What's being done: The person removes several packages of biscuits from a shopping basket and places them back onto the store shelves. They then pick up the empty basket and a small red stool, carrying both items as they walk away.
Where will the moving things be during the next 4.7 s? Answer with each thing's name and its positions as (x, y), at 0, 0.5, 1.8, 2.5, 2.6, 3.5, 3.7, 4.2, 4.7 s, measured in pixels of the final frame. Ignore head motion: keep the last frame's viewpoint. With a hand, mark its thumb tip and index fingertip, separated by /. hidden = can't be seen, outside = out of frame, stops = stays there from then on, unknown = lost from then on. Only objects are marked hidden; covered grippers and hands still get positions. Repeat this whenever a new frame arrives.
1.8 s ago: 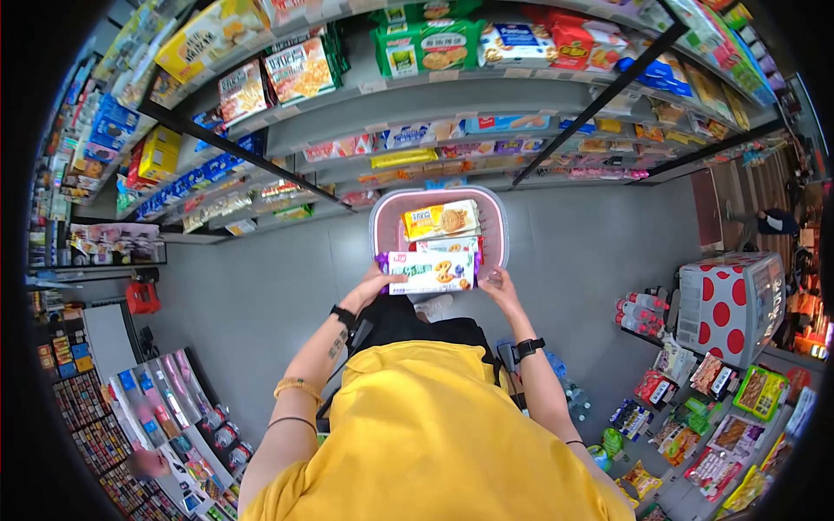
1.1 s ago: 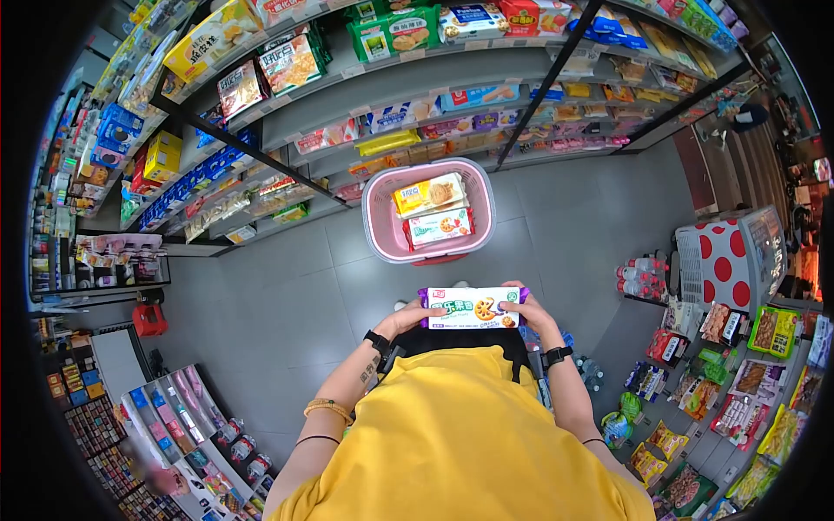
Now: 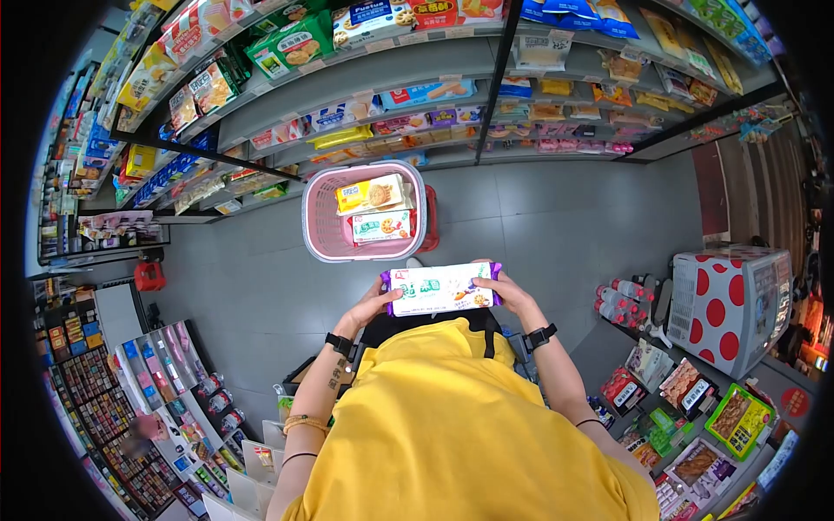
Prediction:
white biscuit packs with purple ends: (440, 289) (425, 264) (411, 89) (421, 66) (427, 67) (438, 68) (437, 68) (441, 65) (437, 59)
left hand: (402, 290)/(398, 274) (376, 269)/(374, 252) (368, 91)/(366, 91) (384, 56)/(382, 58) (392, 57)/(390, 58) (409, 62)/(399, 57) (409, 58)/(400, 57) (404, 67)/(385, 58) (327, 251)/(339, 266)
right hand: (475, 281)/(473, 268) (463, 255)/(462, 232) (451, 68)/(450, 68) (458, 45)/(465, 41) (463, 47)/(470, 43) (470, 57)/(500, 43) (470, 61)/(499, 46) (467, 97)/(478, 70) (526, 226)/(527, 230)

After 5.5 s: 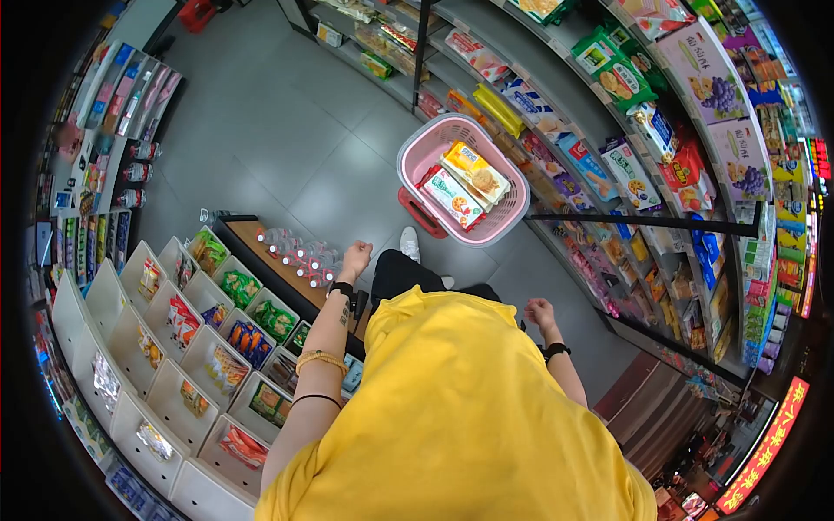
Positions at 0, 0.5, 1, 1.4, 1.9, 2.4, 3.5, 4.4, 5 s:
white biscuit packs with red ends: (453, 197) (453, 197) (453, 197) (453, 197) (453, 197) (452, 199) (445, 193) (448, 183) (489, 234)
left hand: (370, 245)/(367, 249) (361, 294)/(355, 298) (378, 296)/(370, 296) (362, 301)/(353, 302) (338, 278)/(335, 282) (327, 300)/(328, 304) (331, 301)/(333, 304) (337, 272)/(337, 275) (412, 221)/(411, 219)
right hand: (530, 303)/(529, 300) (517, 333)/(515, 333) (520, 320)/(518, 319) (521, 273)/(517, 268) (472, 207)/(474, 202) (457, 203)/(467, 210) (460, 201)/(460, 202) (455, 187)/(469, 195) (519, 261)/(517, 237)

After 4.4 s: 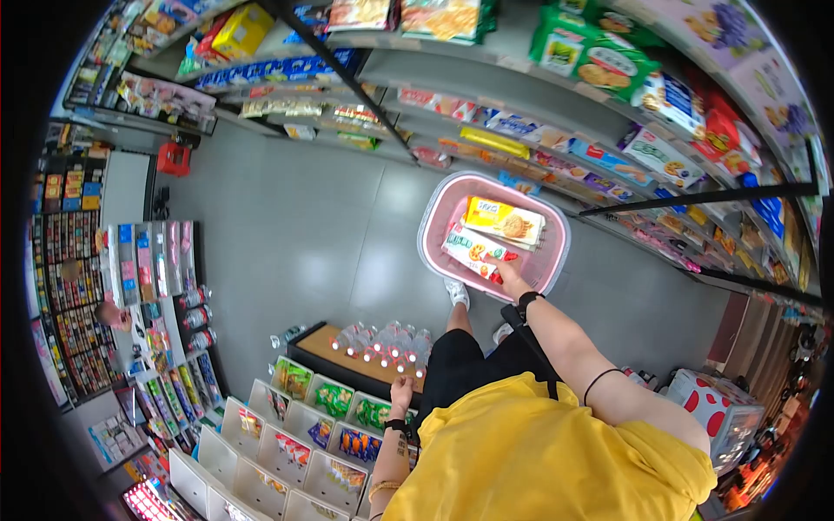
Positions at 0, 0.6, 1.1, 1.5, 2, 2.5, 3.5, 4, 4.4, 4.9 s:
white biscuit packs with red ends: (478, 253) (536, 318) (546, 384) (515, 403) (501, 410) (497, 407) (503, 412) (493, 408) (481, 400) (491, 365)
left hand: (410, 376)/(412, 378) (450, 344)/(452, 329) (516, 402)/(508, 371) (484, 413)/(484, 390) (473, 417)/(476, 399) (469, 411)/(473, 392) (467, 429)/(469, 381) (460, 420)/(466, 392) (448, 409)/(451, 383) (456, 377)/(452, 350)
right hand: (486, 259)/(505, 255) (573, 333)/(564, 303) (581, 395)/(575, 365) (549, 416)/(550, 385) (530, 423)/(532, 399) (527, 421)/(529, 396) (534, 442)/(551, 394) (526, 432)/(534, 391) (512, 423)/(521, 388) (529, 387)/(537, 353)

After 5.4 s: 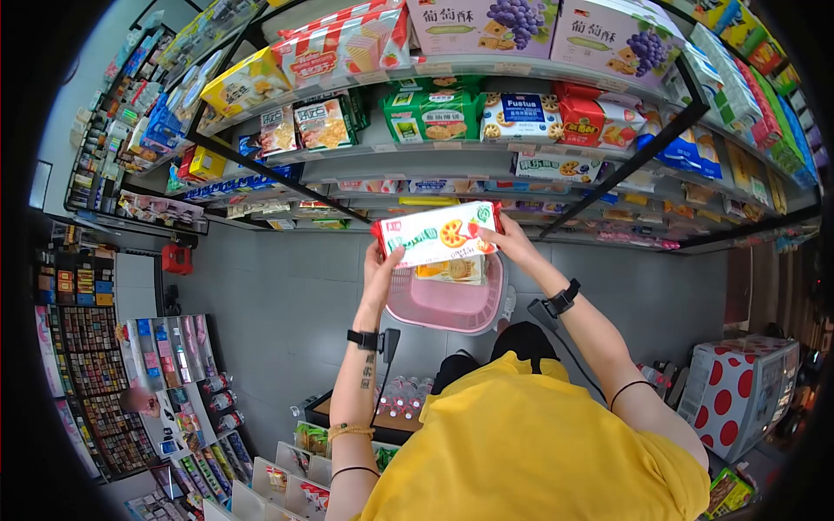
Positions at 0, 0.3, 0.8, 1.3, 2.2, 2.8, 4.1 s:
white biscuit packs with red ends: (438, 233) (437, 170) (441, 166) (449, 166) stops
left hand: (400, 250)/(390, 239) (399, 171)/(399, 172) (414, 154)/(415, 151) (423, 164)/(412, 150) (400, 369)/(398, 371) (407, 391)/(410, 392) (431, 399)/(434, 402)
right hand: (481, 231)/(480, 218) (473, 163)/(477, 163) (476, 155)/(480, 148) (482, 161)/(490, 151) (559, 332)/(562, 327) (540, 367)/(541, 360) (543, 166)/(550, 154)

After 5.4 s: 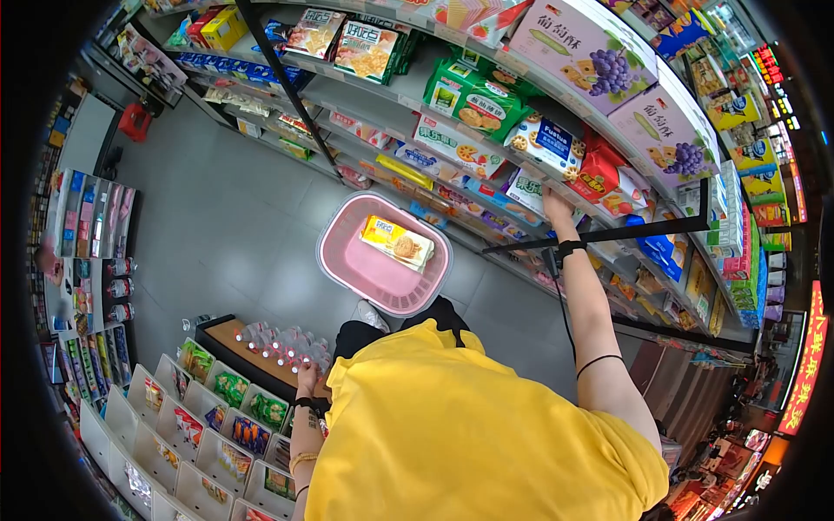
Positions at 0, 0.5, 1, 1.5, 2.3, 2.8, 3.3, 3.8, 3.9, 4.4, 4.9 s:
right hand: (542, 183)/(553, 178) (539, 181)/(554, 172) (541, 188)/(547, 174) (554, 194)/(553, 185) (548, 194)/(557, 190) (551, 193)/(557, 193) (553, 198)/(554, 196) (550, 196)/(548, 188) (549, 199)/(550, 196) (542, 182)/(552, 173) (545, 191)/(567, 180)

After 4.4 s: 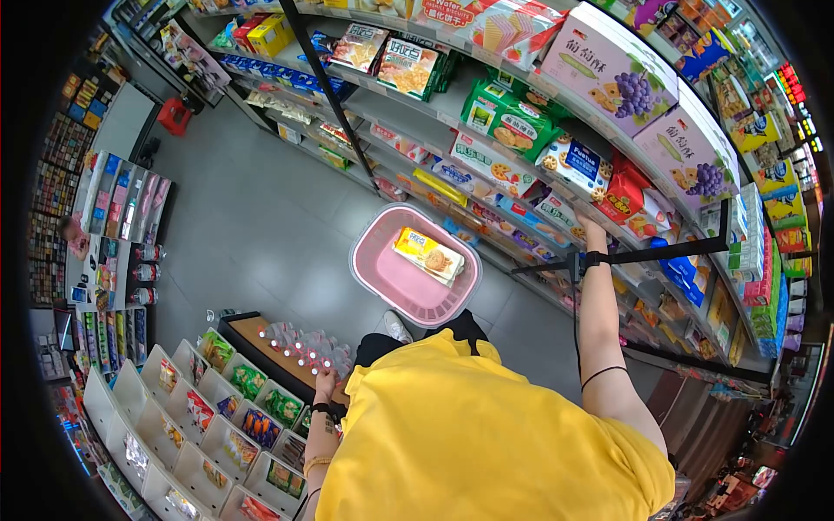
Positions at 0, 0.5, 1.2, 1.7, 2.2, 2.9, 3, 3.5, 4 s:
left hand: (335, 371)/(335, 371) (332, 367)/(333, 368) (324, 353)/(324, 354) (328, 350)/(326, 351) (346, 329)/(346, 328) (308, 372)/(306, 371) (302, 374)/(300, 373) (288, 327)/(289, 327) (253, 316)/(252, 317)
right hand: (571, 203)/(582, 195) (573, 211)/(595, 201) (577, 227)/(596, 223) (459, 404)/(472, 413) outside outside outside outside (94, 385)/(90, 378)

